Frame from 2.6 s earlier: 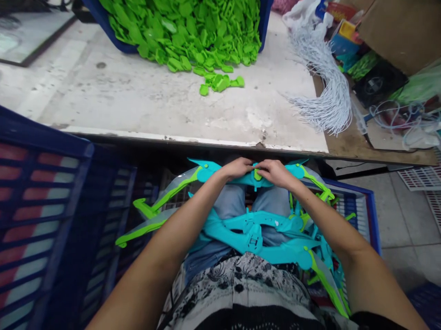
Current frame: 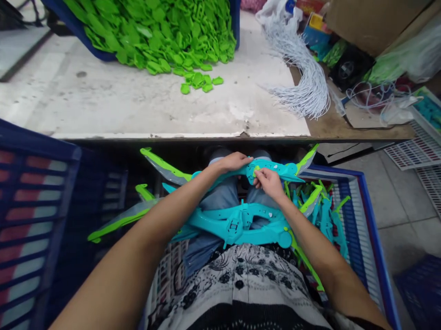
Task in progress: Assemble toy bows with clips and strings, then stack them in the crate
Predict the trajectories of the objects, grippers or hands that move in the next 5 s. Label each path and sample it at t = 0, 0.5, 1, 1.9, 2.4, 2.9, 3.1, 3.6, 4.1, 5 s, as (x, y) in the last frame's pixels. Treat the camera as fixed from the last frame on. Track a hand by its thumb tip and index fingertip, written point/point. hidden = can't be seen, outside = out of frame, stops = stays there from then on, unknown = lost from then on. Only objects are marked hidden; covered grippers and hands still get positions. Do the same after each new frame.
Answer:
teal and green toy bow: (251, 170) (250, 168) (250, 168) (246, 165) (225, 140) (107, 69) (218, 156) (227, 166) stops
small green clip: hidden hidden hidden hidden (224, 141) (100, 31) (220, 145) (229, 162) stops
white bow string: hidden hidden hidden hidden hidden hidden hidden hidden (326, 123) (323, 145)
left hand: (256, 159)/(245, 168) (258, 168)/(244, 169) (254, 172)/(244, 168) (244, 171)/(245, 160) (244, 153)/(234, 149) unknown
right hand: (252, 170)/(255, 179) (251, 173)/(256, 180) (248, 174)/(252, 174) (250, 167)/(250, 173) (272, 179)/(270, 180) (250, 152)/(257, 112) (275, 159)/(269, 142) (302, 134)/(298, 134) (322, 134)/(323, 136) (322, 180)/(318, 181)

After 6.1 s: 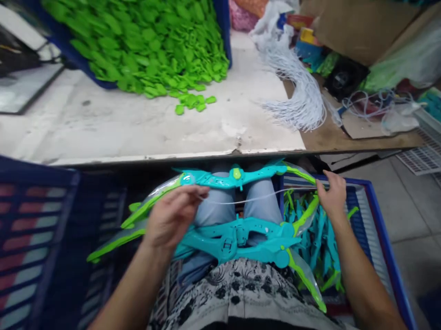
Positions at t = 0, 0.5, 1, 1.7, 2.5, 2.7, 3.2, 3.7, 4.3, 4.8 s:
teal and green toy bow: (237, 178) (250, 173) (254, 178) (251, 179) (240, 195) (232, 194) (223, 192) (226, 193) (235, 189) (246, 187)
white bow string: (262, 196) (254, 216) (246, 193) (247, 195) (196, 225) (180, 203) (182, 210) (194, 210) (222, 209) (240, 201)
left hand: (189, 190)/(191, 191) (210, 202)/(214, 207) (128, 161)/(136, 162) (140, 151)/(127, 145) (114, 186)/(112, 179) (114, 189)/(112, 182) (106, 173)/(106, 174) (110, 173)/(118, 174) (100, 174)/(106, 179) (131, 174)/(143, 168)
right hand: (313, 180)/(316, 171) (227, 181)/(216, 170) (237, 187)/(227, 176) (236, 188)/(226, 178) (91, 186)/(107, 187) (98, 149)/(114, 152) (108, 200)/(112, 200) (103, 179)/(111, 177) (113, 175)/(102, 175) (132, 164)/(131, 172)

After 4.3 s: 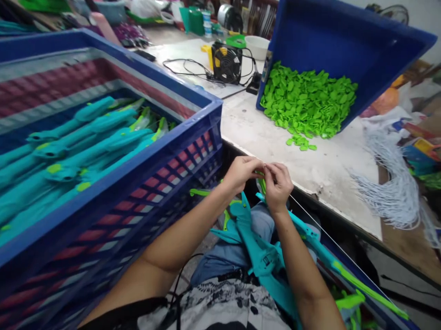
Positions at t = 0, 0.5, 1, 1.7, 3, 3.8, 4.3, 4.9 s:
teal and green toy bow: (298, 225) (313, 232) (320, 237) (331, 243) (335, 225) hidden hidden (90, 191)
teal and green toy bow: (266, 261) (266, 261) (266, 261) (266, 261) (266, 261) (266, 261) (266, 261) (272, 270)
white bow string: (334, 243) (339, 246) (345, 252) (350, 247) (417, 248) hidden hidden hidden
left hand: (265, 165)/(264, 169) (268, 172)/(274, 172) (274, 173)/(275, 175) (282, 174)/(280, 179) (297, 206)/(310, 195) unknown
right hand: (267, 169)/(263, 166) (279, 169)/(274, 172) (282, 174)/(278, 177) (283, 175)/(278, 174) (315, 211)/(316, 192) (297, 201)/(301, 192) (295, 231)/(293, 223) (282, 303)/(277, 272)

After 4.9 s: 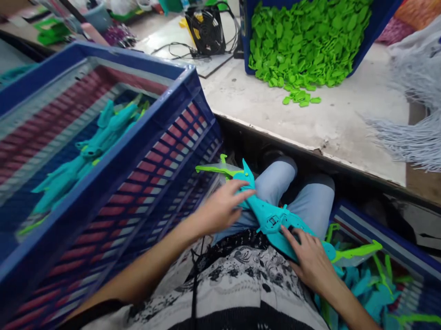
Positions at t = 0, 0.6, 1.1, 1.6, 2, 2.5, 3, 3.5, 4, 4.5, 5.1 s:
teal and green toy bow: (274, 222) (294, 184) (297, 183) (299, 181) (303, 184) (301, 183) (301, 183) (300, 183) (301, 181) (300, 181) (305, 180)
small green clip: hidden (315, 100) (315, 100) (313, 124) (307, 182) (304, 182) (304, 182) (303, 181) (303, 179) hidden hidden
small green clip: hidden hidden hidden (315, 100) (315, 100) (315, 100) (315, 100) (315, 100) (315, 100) (321, 105) (306, 187)
left hand: (237, 206)/(248, 193) (278, 179)/(288, 175) (297, 186)/(299, 169) (302, 178)/(301, 177) (312, 174)/(307, 178) (314, 178)/(303, 178) (314, 178)/(302, 178) (307, 180)/(300, 180) (306, 179)/(305, 172) (297, 181)/(307, 177) (310, 179)/(300, 175)
right hand: (289, 249)/(281, 224) (320, 208)/(311, 191) (313, 111)/(310, 109) (315, 120)/(312, 127) (310, 183)/(306, 182) (306, 180)/(306, 180) (305, 181)/(314, 176) (297, 184)/(302, 186) (318, 131)/(315, 138) (320, 105)/(317, 105) (307, 186)/(305, 186)

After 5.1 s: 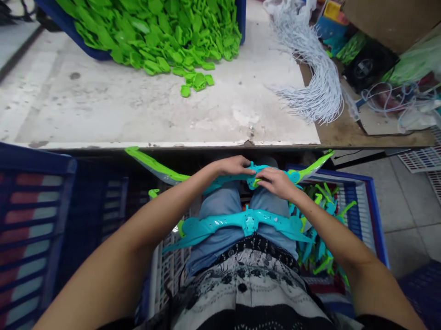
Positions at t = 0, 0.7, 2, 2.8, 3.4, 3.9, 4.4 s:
teal and green toy bow: (253, 174) (251, 176) (272, 168) (352, 175) (269, 178) (255, 180) (255, 180)
small green clip: hidden hidden hidden (356, 173) (270, 176) (256, 178) (256, 178)
small green clip: (185, 91) (185, 91) (185, 91) (185, 91) (185, 91) (185, 91) (185, 100)
left hand: (256, 174)/(245, 173) (255, 172)/(245, 175) (248, 199)/(247, 193) (249, 241)/(243, 222) (179, 203)/(193, 203) (248, 233)/(246, 211) (253, 215)/(252, 199)
right hand: (256, 182)/(254, 182) (252, 178)/(250, 179) (265, 176)/(269, 158) (356, 173)/(345, 158) (270, 181)/(262, 171) (207, 137)/(205, 136) (211, 79)/(193, 103)

